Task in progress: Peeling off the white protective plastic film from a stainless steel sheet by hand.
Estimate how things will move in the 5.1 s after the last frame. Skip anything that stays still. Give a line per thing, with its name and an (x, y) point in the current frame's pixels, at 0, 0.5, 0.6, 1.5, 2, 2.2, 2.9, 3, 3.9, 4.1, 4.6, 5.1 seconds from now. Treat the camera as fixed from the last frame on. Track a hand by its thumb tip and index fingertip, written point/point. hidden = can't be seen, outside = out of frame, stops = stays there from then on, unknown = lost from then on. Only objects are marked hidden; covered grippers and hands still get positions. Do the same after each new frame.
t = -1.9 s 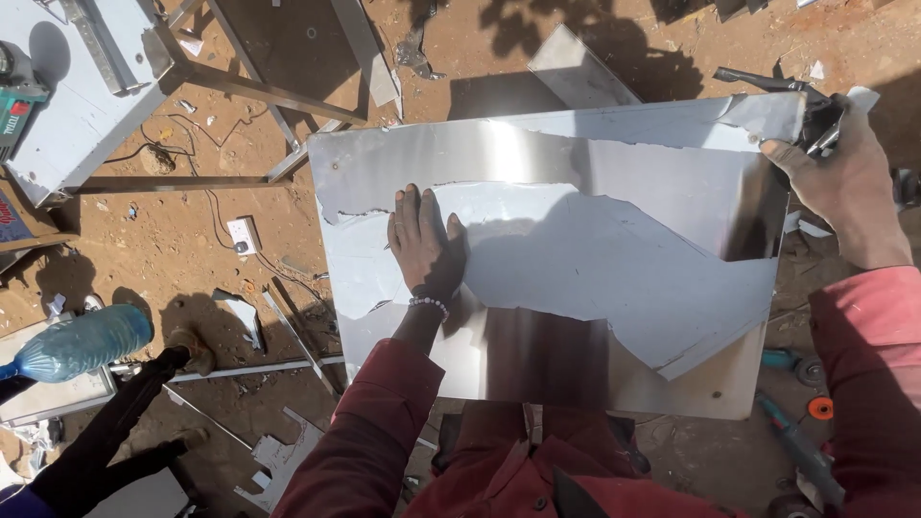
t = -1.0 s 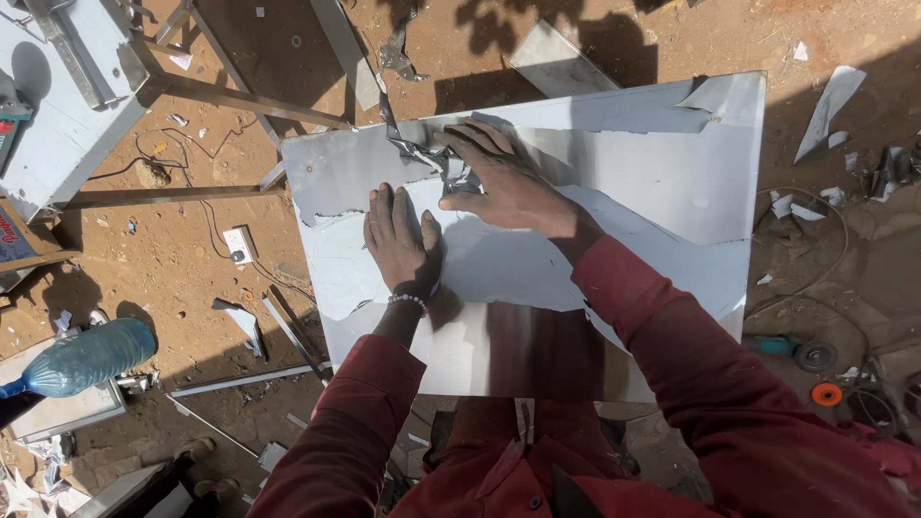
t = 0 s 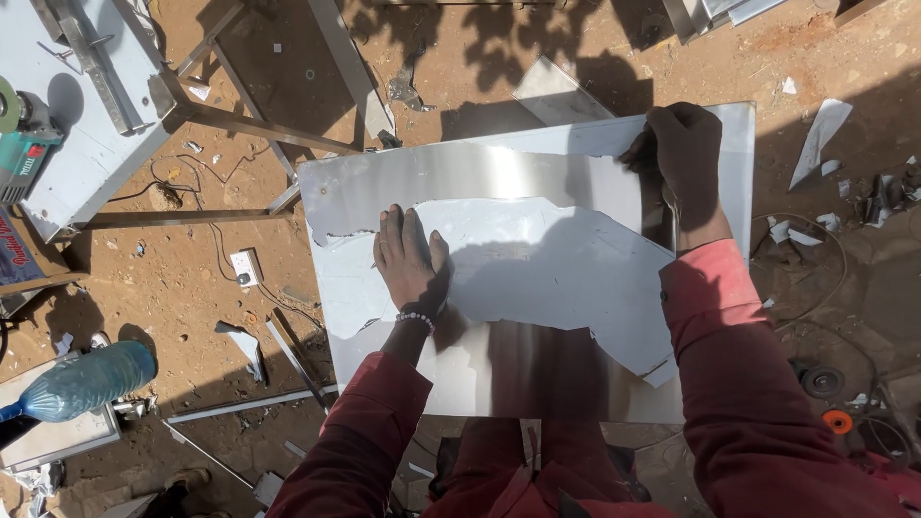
long white film strip: (612, 138) (622, 133) (622, 133) (571, 139) (652, 116) (609, 108) (616, 117) (577, 113) hidden hidden hidden hidden
left hand: (436, 234)/(411, 213) (458, 221)/(426, 202) (570, 192)/(533, 158) outside (664, 146)/(673, 82) (594, 72)/(594, 58) (605, 110)/(608, 114) (563, 90)/(552, 97) (357, 15)/outside (459, 131)/(449, 136) (406, 104)/(405, 114) (433, 139)/(431, 141)
right hand: (645, 119)/(641, 131) (695, 151)/(689, 170) (672, 157)/(673, 171) (693, 157)/(707, 136) (691, 155)/(709, 133) (693, 158)/(711, 136) (693, 162)/(710, 140) (692, 163)/(711, 139) (709, 157)/(713, 138) (710, 150)/(715, 132) (716, 143)/(721, 128) (715, 145)/(733, 126)

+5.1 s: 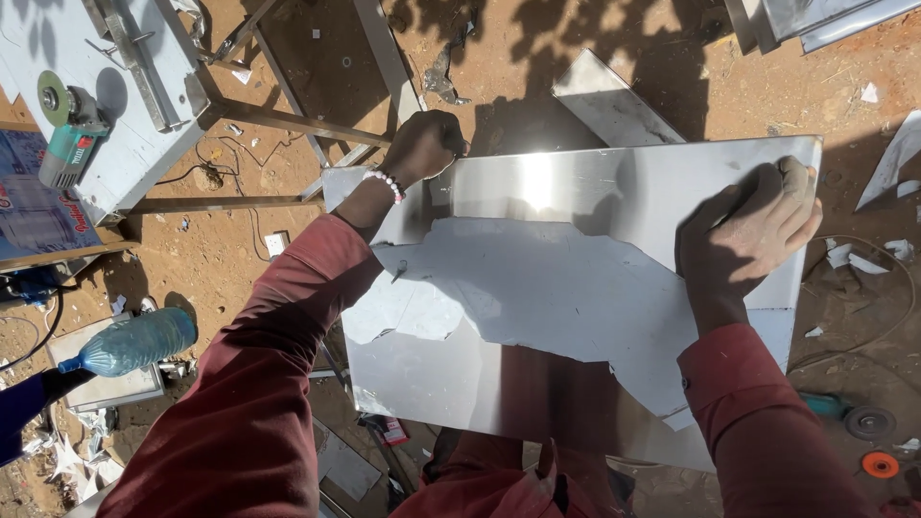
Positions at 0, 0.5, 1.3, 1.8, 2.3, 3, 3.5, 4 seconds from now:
narrow film strip: hidden (376, 136) (424, 152) (474, 149) (480, 149) (492, 145) (495, 149) (511, 145)
left hand: (453, 147)/(451, 150) (344, 93)/(344, 96) (436, 146)/(416, 157) (496, 146)/(482, 155) (506, 127)/(473, 147) (484, 142)/(485, 150) (492, 135)/(489, 137) (512, 140)/(516, 132)

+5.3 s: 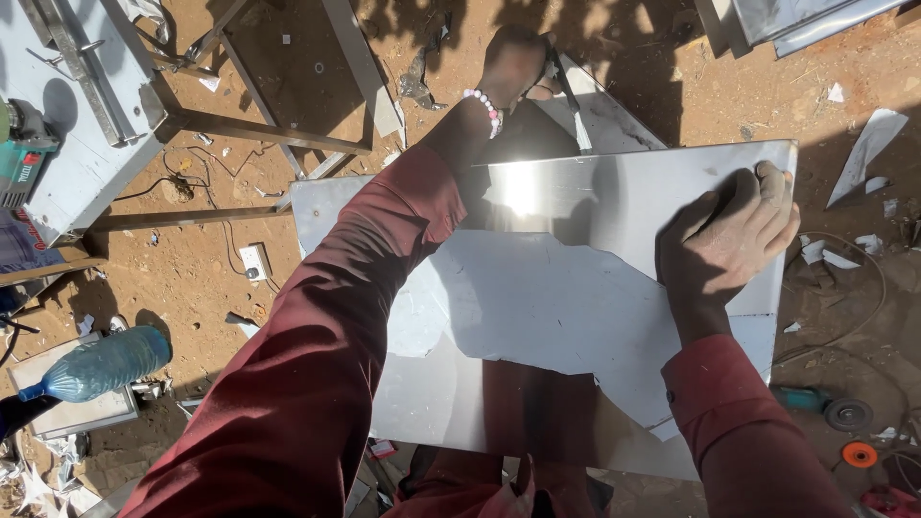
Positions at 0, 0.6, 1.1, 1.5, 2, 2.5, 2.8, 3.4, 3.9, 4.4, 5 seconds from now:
narrow film strip: hidden hidden hidden (457, 159) (441, 152) (374, 142) (296, 143) (391, 157) (431, 150) (396, 149) (318, 255)
right hand: (721, 192)/(742, 173) (730, 194)/(743, 169) (733, 208)/(744, 185) (730, 202)/(748, 183) (725, 204)/(742, 185) (723, 202)/(739, 186) (709, 205)/(737, 182) (758, 203)/(783, 205) (487, 184)/(506, 175) (482, 173)/(497, 164) (483, 172)/(497, 166)

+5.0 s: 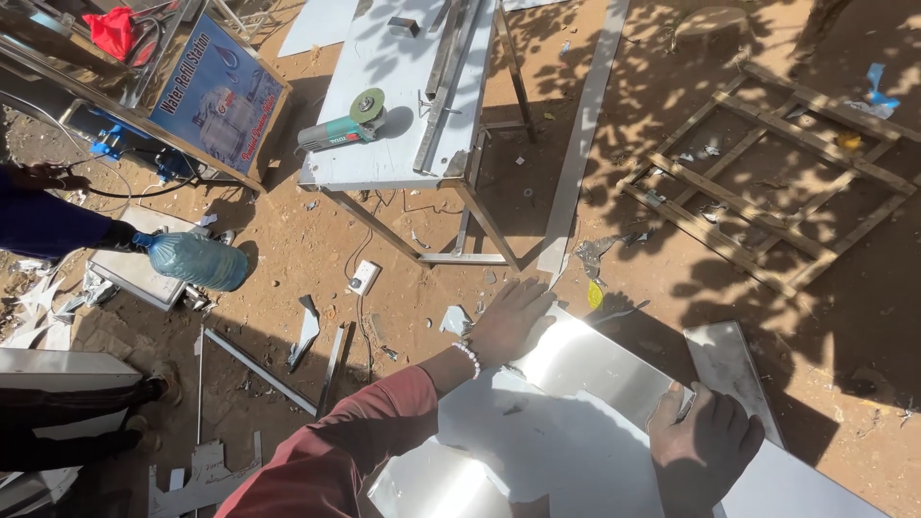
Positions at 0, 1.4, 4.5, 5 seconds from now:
large white film piece: (568, 446) (519, 411) hidden hidden
left hand: (552, 317)/(552, 302) (488, 369)/(498, 365) outside/(582, 470) outside/(582, 470)

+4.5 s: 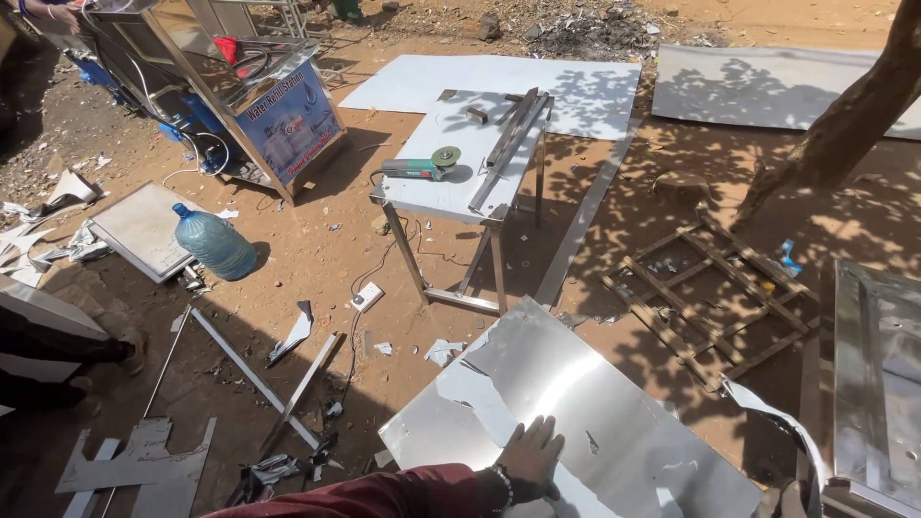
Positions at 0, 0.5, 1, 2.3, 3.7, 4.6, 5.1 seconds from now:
large white film piece: hidden hidden outside (774, 506) stops
jagged white film strip: hidden outside outside outside outside (494, 468) (301, 324)
left hand: (557, 504)/(559, 440) (559, 492)/(561, 436) (566, 493)/(572, 456) (482, 260)/(465, 237) outside (494, 451)/(462, 448) (296, 342)/(281, 347)

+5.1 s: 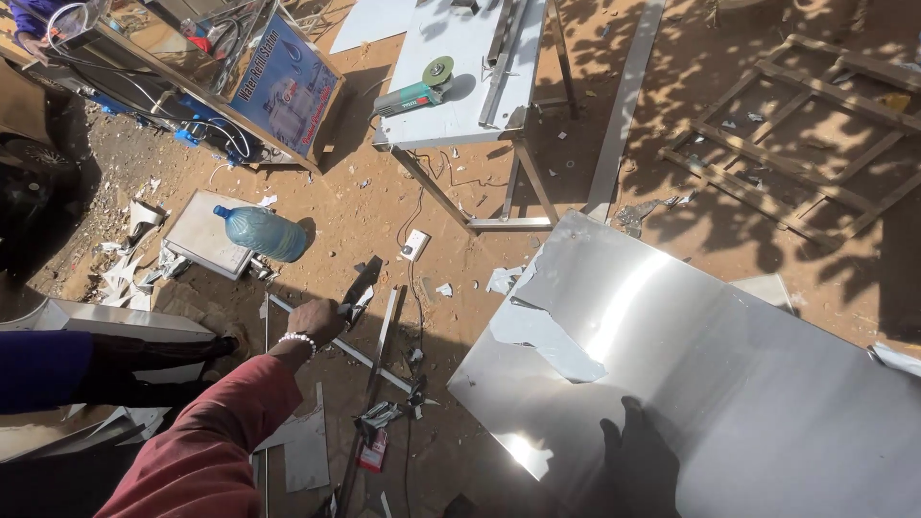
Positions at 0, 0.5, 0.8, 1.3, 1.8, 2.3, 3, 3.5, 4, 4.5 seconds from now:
jagged white film strip: (360, 292) (407, 289) stops
small white film patch: (544, 340) (544, 340) (544, 330) (547, 336) (524, 321) (525, 308) (493, 291) (503, 279) (385, 180) (385, 180)
left hand: (348, 320)/(336, 328) (458, 352)/(464, 325) (561, 380)/(553, 353) (587, 382)/(588, 373) (386, 244)/(384, 252) (548, 333)/(537, 320) (470, 278)/(468, 277) (492, 267)/(491, 271) (526, 275)/(510, 261) (534, 291)/(528, 291)
right hand: (606, 422)/(627, 401) (562, 392)/(572, 381) (595, 374)/(606, 383) (674, 379)/(698, 382) (621, 355)/(646, 341) (587, 330)/(609, 312) (585, 340)/(606, 320) (578, 332)/(603, 315) (581, 335)/(600, 314) (575, 330)/(595, 311)

